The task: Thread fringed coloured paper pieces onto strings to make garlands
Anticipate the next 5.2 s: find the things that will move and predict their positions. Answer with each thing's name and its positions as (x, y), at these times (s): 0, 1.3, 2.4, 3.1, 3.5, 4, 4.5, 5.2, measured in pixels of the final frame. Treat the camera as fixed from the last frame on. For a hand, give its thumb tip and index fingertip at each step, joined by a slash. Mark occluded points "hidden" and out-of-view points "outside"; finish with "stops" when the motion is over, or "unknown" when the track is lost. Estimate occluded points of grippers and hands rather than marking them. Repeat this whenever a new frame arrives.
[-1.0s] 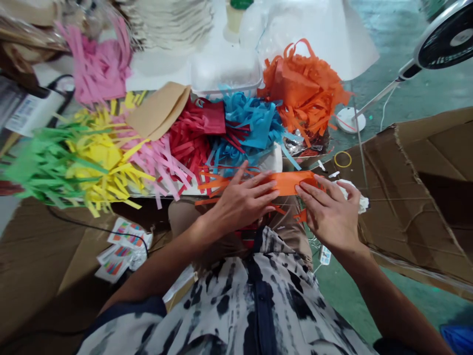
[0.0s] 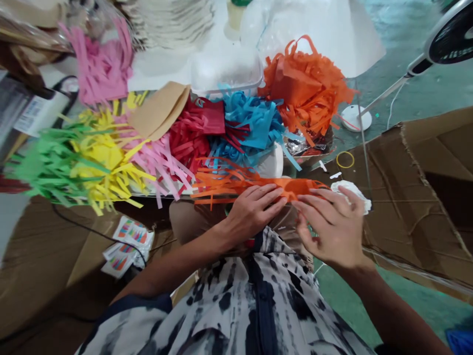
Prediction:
orange fringed paper piece: (291, 187) (276, 191) (283, 189) (285, 190) (281, 187) (278, 187) (290, 189) (284, 189)
left hand: (277, 209)/(288, 201) (261, 192)/(258, 193) (275, 200)/(286, 195) (278, 199)/(279, 197) (273, 191)/(265, 192) (262, 185)/(255, 188) (277, 194)/(286, 191) (279, 191)/(275, 191)
right hand: (302, 214)/(293, 204) (294, 195)/(295, 196) (298, 211)/(285, 198) (295, 199)/(292, 195) (296, 190)/(298, 189) (296, 189)/(300, 191) (303, 191)/(300, 183) (291, 193)/(289, 190)

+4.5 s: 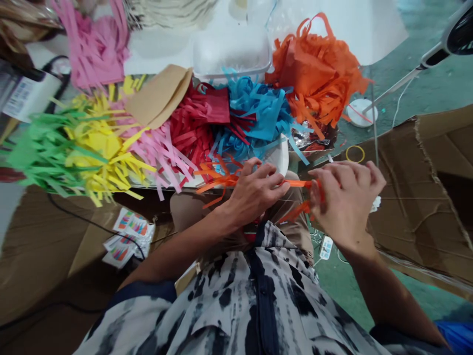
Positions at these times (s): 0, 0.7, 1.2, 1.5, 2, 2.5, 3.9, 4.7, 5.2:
orange fringed paper piece: (297, 183) (290, 184) (288, 181) (287, 180) (286, 186) (291, 204) (213, 172) (209, 172) (219, 172)
left hand: (283, 188)/(292, 185) (285, 185)/(281, 185) (280, 180)/(272, 180) (273, 177)/(268, 179) (278, 199)/(288, 188) (288, 207)/(292, 196) (241, 120)/(245, 120) (228, 111)/(233, 117) (246, 125)/(247, 126)
right hand: (310, 185)/(308, 177) (298, 188)/(295, 185) (300, 183)/(302, 185) (303, 182)/(304, 182) (294, 195)/(288, 189) (300, 204)/(296, 198) (240, 69)/(242, 68) (233, 49)/(235, 53) (256, 127)/(258, 127)

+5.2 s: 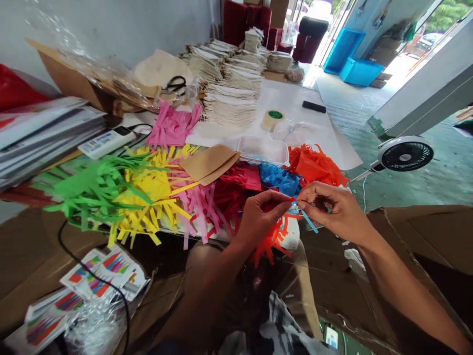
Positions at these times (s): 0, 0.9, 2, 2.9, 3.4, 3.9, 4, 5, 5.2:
orange fringed paper piece: (275, 233) (272, 239) (284, 235) (365, 206) (337, 201) (344, 206) stops
left hand: (297, 205)/(291, 203) (299, 214)/(293, 198) (309, 214)/(303, 213) (323, 241)/(313, 248) (307, 165)/(299, 160) (305, 165)/(302, 161) (307, 165)/(302, 162) stops
right hand: (299, 205)/(298, 204) (304, 212)/(305, 215) (309, 213)/(312, 219) (422, 195)/(409, 188) (337, 194)/(331, 197) (440, 278)/(411, 287) (346, 182)/(345, 186) (319, 165)/(319, 171) (319, 165)/(320, 170)

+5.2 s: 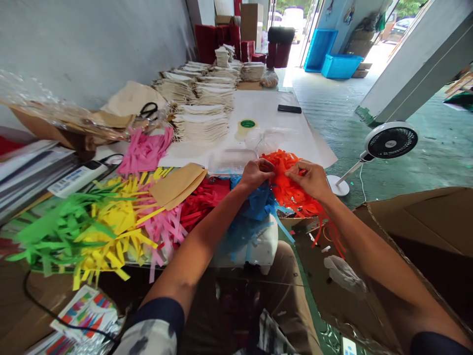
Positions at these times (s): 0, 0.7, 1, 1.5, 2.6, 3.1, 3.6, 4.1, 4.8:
orange fringed paper piece: (281, 176) (282, 177) (281, 177) (284, 177) (419, 162) outside (277, 333) (282, 265) (278, 258)
left hand: (275, 176)/(274, 170) (279, 167)/(277, 171) (279, 169)/(277, 172) (279, 167)/(278, 174) (300, 160)/(301, 155) outside (264, 304)/(263, 294) (272, 283)/(282, 269) (261, 256)/(260, 259)
right hand: (287, 172)/(289, 176) (286, 171)/(284, 174) (286, 174)/(285, 175) (286, 170)/(285, 171) (466, 152)/(461, 155) outside/(420, 328) (290, 306)/(304, 307) (294, 263)/(295, 245) (293, 261)/(296, 264)

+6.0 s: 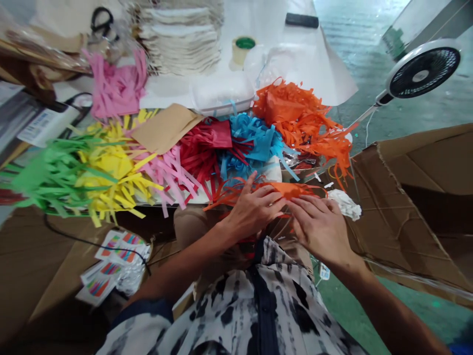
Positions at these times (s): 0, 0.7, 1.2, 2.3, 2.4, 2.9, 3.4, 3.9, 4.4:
orange fringed paper piece: (287, 191) (277, 193) (288, 193) (283, 198) (283, 199) (283, 197) (282, 197) (282, 198) (290, 199)
left hand: (280, 211)/(288, 204) (247, 195)/(244, 201) (285, 219)/(288, 203) (272, 203)/(270, 205) (271, 202)/(269, 204) (270, 194)/(262, 195) (270, 192)/(265, 189) (256, 196)/(261, 202) (281, 213)/(286, 203)
right hand: (300, 212)/(293, 202) (298, 210)/(294, 200) (298, 210)/(295, 205) (294, 209)/(297, 205) (294, 207)/(297, 205) (297, 199)/(301, 203) (297, 197)/(303, 202) (305, 214)/(296, 206) (307, 213)/(298, 207)

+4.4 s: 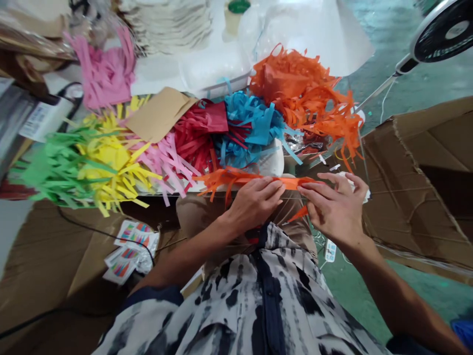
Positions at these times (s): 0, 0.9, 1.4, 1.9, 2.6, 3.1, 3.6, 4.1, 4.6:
orange fringed paper piece: (291, 183) (284, 190) (284, 192) (281, 189) (279, 188) (285, 189) (281, 187) (286, 187) (276, 199)
left hand: (282, 199)/(287, 188) (278, 196)/(276, 191) (273, 198)/(274, 194) (267, 186)/(261, 188) (260, 189)/(266, 191) (280, 190)/(277, 193) (272, 185)/(264, 184) (267, 190)/(276, 187) (269, 202)/(273, 199)
right hand: (309, 198)/(300, 192) (288, 198)/(289, 193) (297, 199)/(292, 196) (297, 189)/(300, 193) (302, 198)/(291, 194) (295, 194)/(294, 193) (294, 188)/(295, 188) (300, 187)/(298, 187) (283, 200)/(278, 202)

